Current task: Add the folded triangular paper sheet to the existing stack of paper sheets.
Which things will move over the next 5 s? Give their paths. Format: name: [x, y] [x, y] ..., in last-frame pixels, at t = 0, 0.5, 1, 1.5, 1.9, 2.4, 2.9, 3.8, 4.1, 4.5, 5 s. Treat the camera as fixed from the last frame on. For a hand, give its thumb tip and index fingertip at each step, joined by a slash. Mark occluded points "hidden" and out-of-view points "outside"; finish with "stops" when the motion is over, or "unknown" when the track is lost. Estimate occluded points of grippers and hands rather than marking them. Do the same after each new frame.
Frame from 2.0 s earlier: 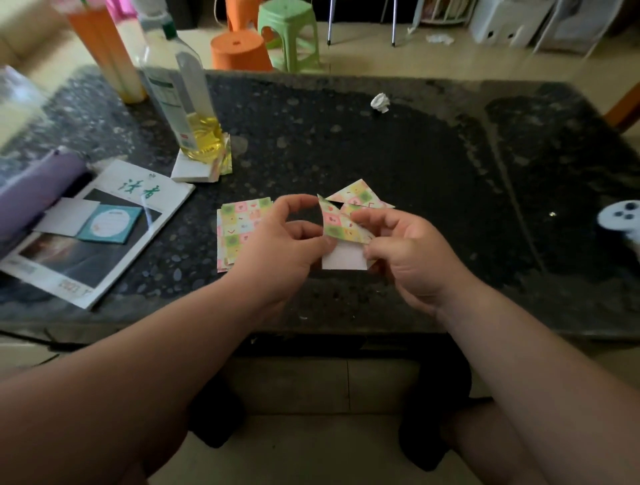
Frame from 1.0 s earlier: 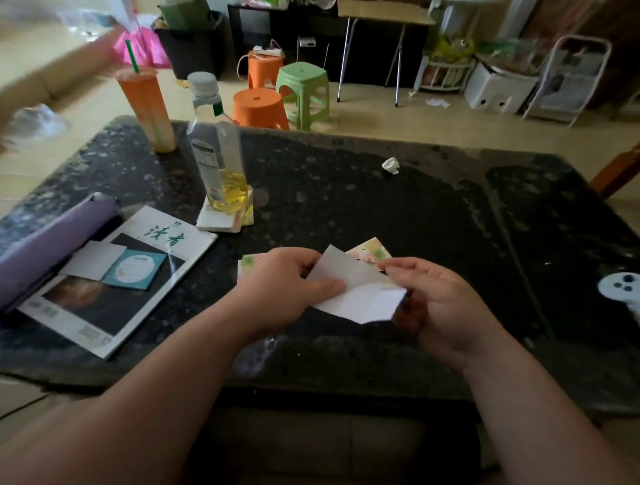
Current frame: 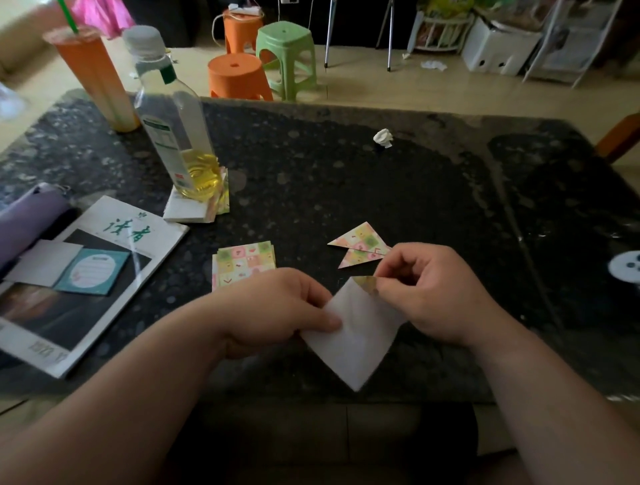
patterned paper sheet, white on the back: [355, 331] [363, 309] [367, 303] [364, 303] [371, 300] [353, 342] [355, 355] [355, 362] [356, 357] [355, 354] [348, 354]
left hand: [336, 319]/[344, 323] [346, 276]/[349, 278] [331, 272]/[351, 271] [341, 272]/[342, 267] [342, 278]/[338, 268] [341, 307]/[342, 305] [350, 363]/[346, 318] [368, 380]/[361, 321] [373, 383]/[357, 324] [367, 379]/[358, 332] [351, 321]/[331, 329]
right hand: [367, 280]/[369, 280] [362, 266]/[362, 256] [365, 283]/[354, 281] [363, 274]/[359, 282] [366, 263]/[364, 268] [352, 314]/[353, 311] [344, 322]/[345, 321] [353, 328]/[347, 328] [371, 366]/[371, 330] [376, 338]/[379, 337] [356, 317]/[364, 340]

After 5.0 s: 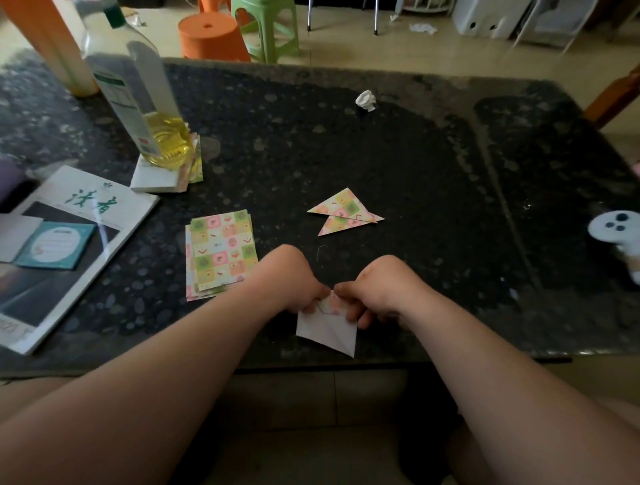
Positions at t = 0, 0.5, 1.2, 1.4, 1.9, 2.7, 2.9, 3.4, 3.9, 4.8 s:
patterned paper sheet, white on the back: [328, 320] [329, 318] [323, 322] [323, 321] [324, 290] [317, 273] [318, 265] [333, 273] [326, 309] [326, 314]
left hand: [330, 288]/[311, 296] [298, 283]/[286, 289] [315, 293]/[300, 268] [318, 295]/[315, 271] [327, 255]/[333, 263] [322, 230]/[318, 239] [319, 218]/[325, 242] [334, 233]/[323, 259] [333, 287]/[333, 294] [332, 288]/[337, 296]
right hand: [335, 283]/[344, 306] [363, 293]/[371, 307] [322, 307]/[334, 291] [323, 300]/[331, 300] [325, 275]/[333, 284] [332, 250]/[334, 289] [332, 256]/[332, 280] [339, 246]/[345, 262] [339, 283]/[336, 290] [335, 289]/[337, 298]

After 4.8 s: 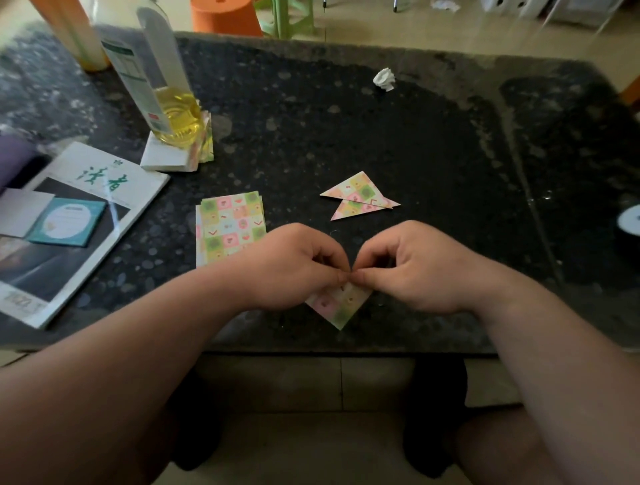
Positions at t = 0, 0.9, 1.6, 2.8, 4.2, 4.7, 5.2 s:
patterned paper sheet, white on the back: [339, 300] [367, 281] [358, 285] [352, 281] [349, 230] [351, 223] [350, 203]
left hand: [346, 273]/[351, 282] [351, 260]/[353, 268] [362, 225]/[362, 230] [343, 215]/[338, 226] [318, 224]/[328, 226] [314, 228]/[329, 216] [263, 218]/[255, 207]
right hand: [349, 274]/[351, 284] [359, 244]/[375, 253] [354, 230]/[351, 240] [347, 235]/[344, 245] [382, 218]/[366, 207] [370, 219]/[373, 207] [390, 181]/[397, 180]

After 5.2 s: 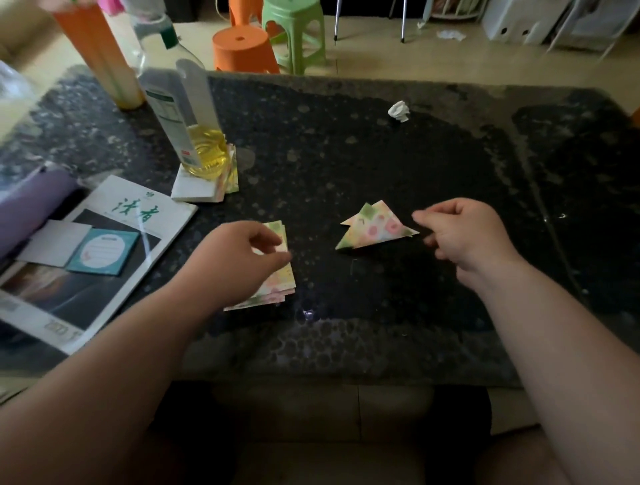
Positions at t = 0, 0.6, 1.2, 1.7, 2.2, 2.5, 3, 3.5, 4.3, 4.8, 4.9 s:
patterned paper sheet, white on the back: [271, 266] [229, 263] [214, 262] [180, 219] [388, 305] [410, 309] [404, 311] [396, 321] [405, 305] [403, 317] [401, 318]
left hand: [291, 250]/[283, 239] [261, 292]/[246, 260] [284, 282]/[260, 263] [258, 204]/[262, 212] [360, 315]/[332, 279] [375, 324]/[340, 271] [362, 321]/[365, 295] [378, 357]/[376, 300] [366, 319]/[380, 302] [369, 326]/[373, 323] [373, 328]/[375, 320]
right hand: [412, 213]/[419, 212] [285, 265]/[266, 260] [282, 265]/[274, 254] [307, 224]/[314, 206] [418, 299]/[422, 242] [393, 327]/[389, 317] [391, 320]/[394, 330] [388, 332]/[384, 302] [407, 289]/[412, 258] [376, 334]/[371, 333] [380, 327]/[377, 330]

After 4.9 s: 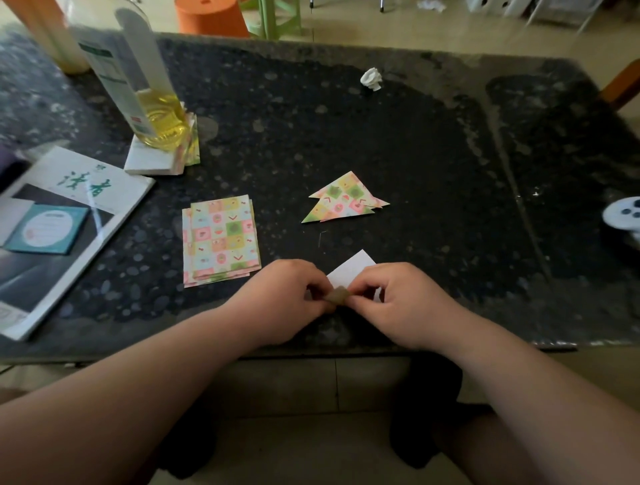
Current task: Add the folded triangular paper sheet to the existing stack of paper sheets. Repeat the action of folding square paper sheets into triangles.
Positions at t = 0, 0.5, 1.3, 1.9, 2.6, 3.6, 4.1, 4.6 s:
left hand: [338, 299]/[341, 291] [324, 289]/[324, 286] [370, 379]/[350, 294] [372, 385]/[364, 303] [377, 387]/[369, 306] [377, 385]/[369, 305] stops
right hand: [345, 297]/[342, 300] [348, 287]/[352, 274] [357, 274]/[360, 264] [361, 276]/[357, 265] [363, 274]/[358, 265] [357, 267]/[360, 263] stops

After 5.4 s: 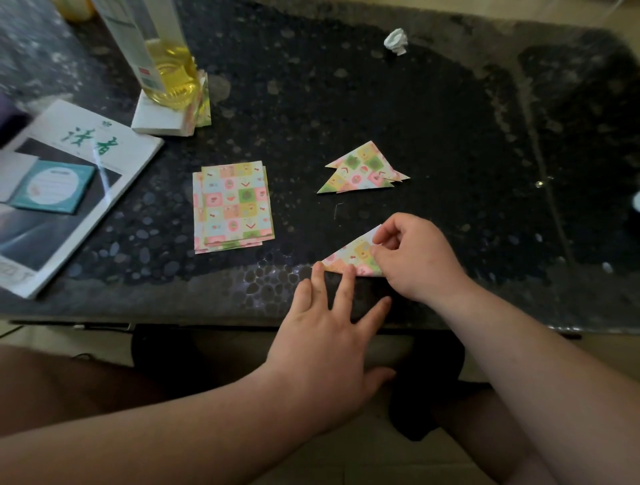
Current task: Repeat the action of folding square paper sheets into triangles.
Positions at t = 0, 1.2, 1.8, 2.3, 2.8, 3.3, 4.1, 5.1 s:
patterned paper sheet, white on the back: [361, 255] [363, 256] [363, 256] [366, 255] [367, 256] [372, 259] [363, 257] [363, 274]
left hand: [399, 363]/[397, 287] [409, 388]/[412, 301] [389, 365]/[402, 288] [389, 396]/[399, 295] [383, 401]/[399, 297] [387, 400]/[400, 297] [339, 285]/[333, 238] [355, 283]/[344, 248]
right hand: [375, 245]/[375, 241] [378, 246]/[378, 245] [376, 245]/[377, 244] [371, 273]/[399, 287] [387, 283]/[415, 288] [429, 279]/[451, 283] [372, 266]/[390, 263] [361, 295]/[392, 255]

